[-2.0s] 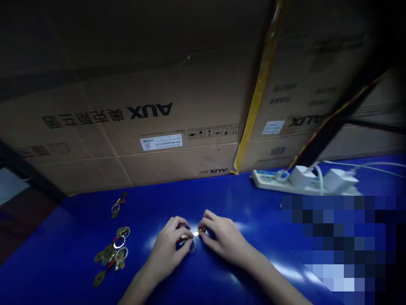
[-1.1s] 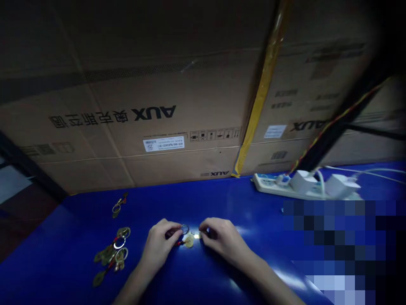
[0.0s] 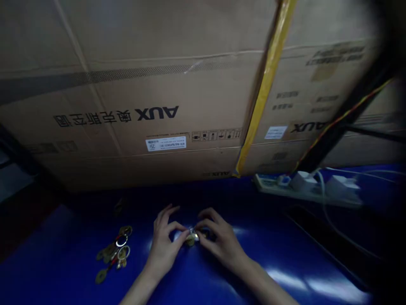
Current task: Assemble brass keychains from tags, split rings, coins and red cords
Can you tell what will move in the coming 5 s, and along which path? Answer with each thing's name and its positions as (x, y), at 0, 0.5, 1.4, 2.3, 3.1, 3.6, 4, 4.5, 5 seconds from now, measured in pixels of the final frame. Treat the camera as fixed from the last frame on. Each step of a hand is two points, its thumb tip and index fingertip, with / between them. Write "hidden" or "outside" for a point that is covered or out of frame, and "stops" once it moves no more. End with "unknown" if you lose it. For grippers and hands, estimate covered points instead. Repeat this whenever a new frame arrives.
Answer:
split ring with brass tag: (192, 234) (191, 232) (192, 233) (175, 219) (190, 232) (191, 232) (190, 232) (178, 222) (179, 224)
left hand: (186, 229)/(187, 233) (184, 226)/(185, 230) (185, 230)/(189, 230) (169, 215)/(172, 217) (186, 228)/(188, 229) (185, 228)/(189, 228) (186, 229)/(190, 231) (172, 219)/(175, 221) (173, 220)/(176, 221)
right hand: (199, 232)/(196, 231) (200, 231)/(197, 229) (199, 231)/(196, 230) (194, 230)/(190, 227) (197, 227)/(193, 227) (197, 227)/(195, 229) (198, 225)/(196, 227) (189, 243)/(187, 241) (185, 247)/(182, 243)

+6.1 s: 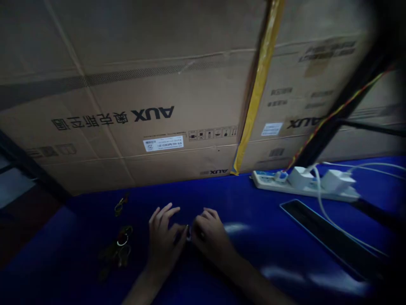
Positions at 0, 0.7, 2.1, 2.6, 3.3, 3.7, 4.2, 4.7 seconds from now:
split ring with brass tag: (188, 231) (183, 227) (188, 227) (187, 225) (192, 228) (125, 232) stops
brass coin with red cord: hidden (203, 236) hidden (189, 242) (192, 246) (122, 251) (111, 239) (111, 239)
left hand: (183, 225)/(186, 228) (179, 221)/(180, 224) (182, 227)/(187, 227) (180, 220)/(182, 224) (187, 219)/(189, 226) (127, 219)/(132, 228) (124, 200)/(117, 201) (159, 198)/(157, 194)
right hand: (195, 228)/(194, 233) (215, 230)/(212, 231) (193, 224)/(185, 223) (188, 228)/(181, 235) (194, 225)/(185, 239) (189, 232)/(177, 237) (185, 239)/(180, 259) (191, 228)/(187, 243)

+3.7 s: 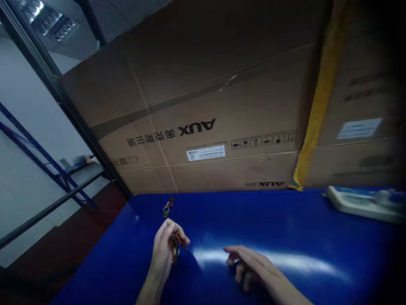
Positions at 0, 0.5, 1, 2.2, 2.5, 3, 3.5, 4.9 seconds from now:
brass coin with red cord: (176, 251) (162, 239) stops
split ring with brass tag: (166, 211) hidden hidden (243, 256) (245, 257) (239, 252) (223, 233) (229, 237)
brass coin with red cord: (171, 202) hidden hidden (248, 264) (248, 269) (248, 264) (231, 258) (248, 262)
left hand: (177, 223)/(181, 233) (171, 205)/(164, 205) (201, 208)/(198, 203) (239, 265)/(242, 268) (239, 249)/(240, 256) (231, 241)/(231, 247) (216, 230)/(218, 233) (223, 232)/(226, 235)
right hand: (241, 250)/(225, 253) (236, 257)/(231, 279) (243, 246)/(238, 263) (258, 256)/(250, 252) (251, 258)/(250, 261) (249, 249)/(248, 254) (229, 257)/(228, 256) (248, 253)/(246, 251)

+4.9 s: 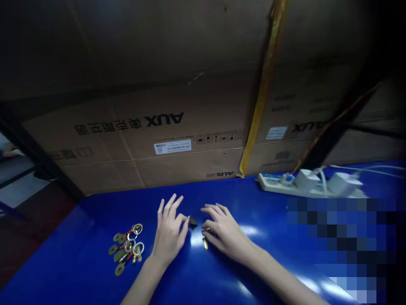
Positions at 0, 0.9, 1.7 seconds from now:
brass coin with red cord: (206, 239) (198, 227) hidden
right hand: (206, 232)/(204, 231) (198, 219)/(197, 221) (210, 232)/(209, 235)

